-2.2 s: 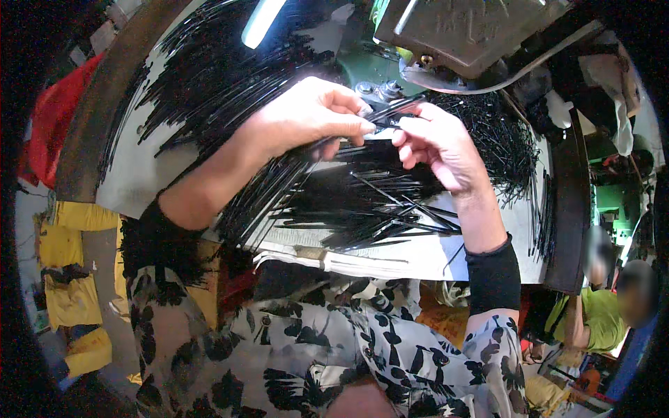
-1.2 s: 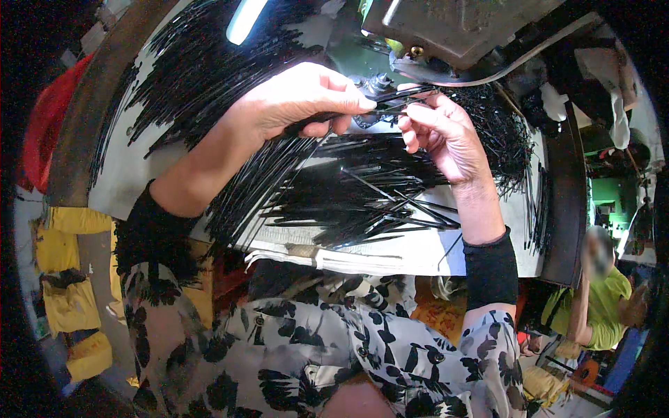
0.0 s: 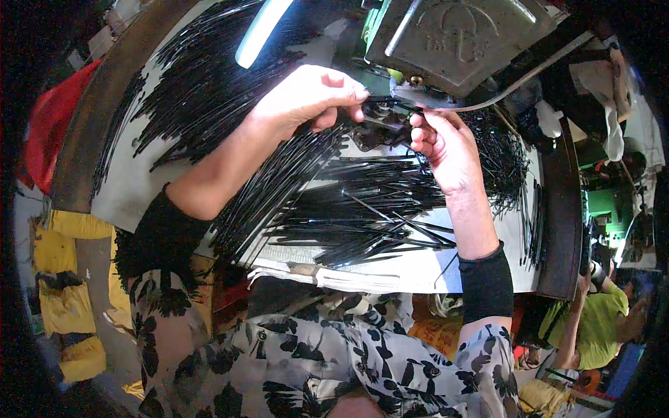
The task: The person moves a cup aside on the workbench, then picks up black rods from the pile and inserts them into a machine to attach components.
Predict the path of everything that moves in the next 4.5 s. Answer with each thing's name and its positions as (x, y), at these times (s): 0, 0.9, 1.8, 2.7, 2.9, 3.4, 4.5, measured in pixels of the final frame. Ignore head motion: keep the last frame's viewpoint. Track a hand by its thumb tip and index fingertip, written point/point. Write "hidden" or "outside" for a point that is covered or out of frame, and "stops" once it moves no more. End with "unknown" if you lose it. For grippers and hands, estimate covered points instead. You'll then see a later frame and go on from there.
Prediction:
black folding umbrella rib: (387, 101) (387, 142) (392, 183) (394, 174) (395, 175) (387, 180) (381, 178)
left hand: (367, 94)/(364, 101) (374, 137)/(366, 137) (361, 126)/(359, 124) (386, 106)/(382, 102) (387, 105)/(383, 102) (380, 103)/(369, 116) (382, 107)/(375, 120)
right hand: (432, 112)/(424, 108) (396, 155)/(397, 145) (389, 179)/(380, 158) (391, 159)/(385, 141) (393, 158)/(386, 141) (388, 154)/(380, 145) (387, 139)/(381, 133)

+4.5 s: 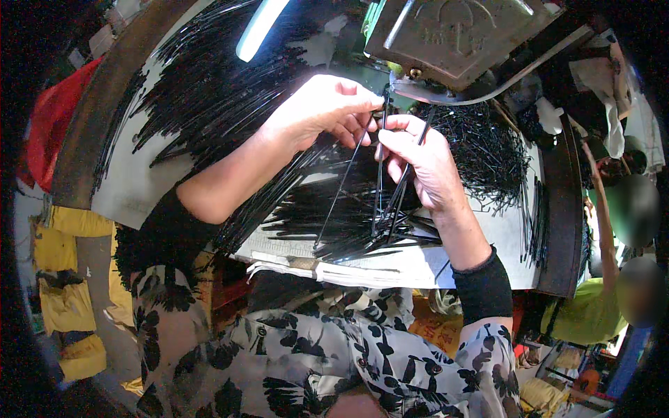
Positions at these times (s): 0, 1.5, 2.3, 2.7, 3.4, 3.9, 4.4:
black folding umbrella rib: (380, 172) (526, 216) hidden hidden hidden hidden hidden
left hand: (380, 101)/(374, 113) (376, 137)/(362, 139) (371, 144)/(363, 146) (370, 141)/(360, 138) (376, 154)/(368, 143) (365, 145)/(365, 130) (367, 130)/(359, 123)
right hand: (386, 133)/(380, 127) (519, 210)/(537, 197) (524, 177)/(531, 174) (510, 142)/(510, 142) (510, 149)/(514, 142) (468, 153)/(461, 143) (440, 168)/(445, 166)

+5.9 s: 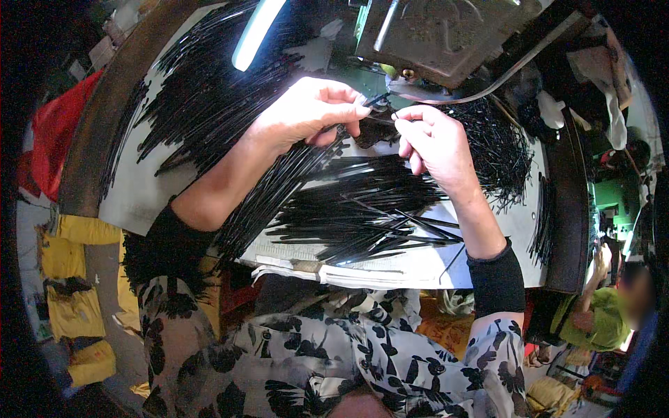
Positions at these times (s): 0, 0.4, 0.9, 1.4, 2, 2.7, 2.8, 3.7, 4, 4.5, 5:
black folding umbrella rib: (326, 131) (327, 126) hidden hidden (178, 166) hidden hidden hidden hidden hidden hidden
short black rod with wire: hidden hidden hidden (441, 150) (436, 153) (432, 157) (434, 158) (400, 183) (402, 179) stops
left hand: (369, 112)/(362, 114) (368, 109)/(361, 112) (399, 133)/(396, 141) (255, 138)/(253, 124) (197, 106)/(198, 101) (217, 158)/(220, 141) (225, 159)/(228, 145) (359, 112)/(363, 103) (365, 111)/(370, 103) (366, 111)/(371, 103) (366, 109)/(366, 117)
right hand: (401, 121)/(396, 123) (399, 123)/(394, 120) (444, 109)/(436, 105) (446, 106)/(433, 105) (440, 108)/(426, 108) (434, 110)/(421, 110) (434, 112)/(421, 111) (383, 144)/(373, 134) (385, 138)/(375, 127) (386, 131)/(375, 123) unknown

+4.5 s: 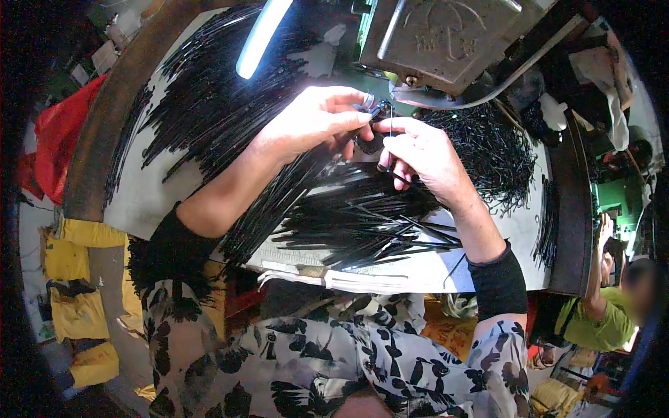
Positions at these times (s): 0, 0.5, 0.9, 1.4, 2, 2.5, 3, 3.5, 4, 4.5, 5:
black folding umbrella rib: (329, 150) (331, 150) (330, 148) (328, 148) (348, 161) (384, 136) (382, 102) (386, 105) (393, 123) (414, 161) (397, 188)
left hand: (372, 119)/(375, 111) (371, 118)/(371, 124) (368, 113)/(370, 122) (364, 114)/(368, 124) (379, 128)/(381, 132) (372, 150)/(365, 153) (361, 97)/(360, 103) (365, 102)/(362, 107) (370, 114)/(365, 119) (355, 150)/(344, 130) (364, 124)/(365, 119)

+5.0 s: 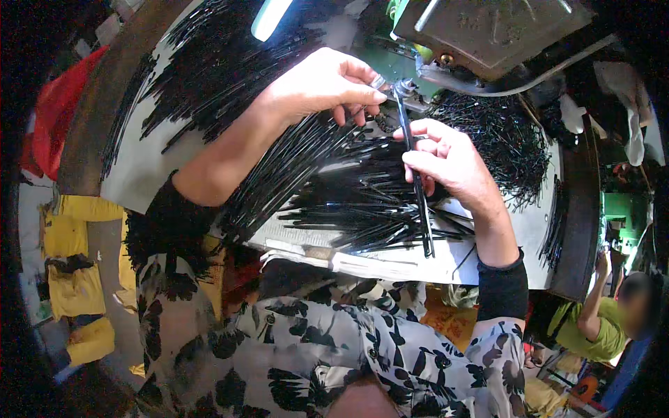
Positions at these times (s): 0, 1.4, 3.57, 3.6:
left hand: (384, 99)/(383, 94) (410, 87)/(394, 92) (408, 86)/(396, 102) (409, 87)/(397, 102)
right hand: (406, 158)/(398, 139) (411, 129)/(402, 120) (409, 108)/(400, 111) (409, 109)/(401, 113)

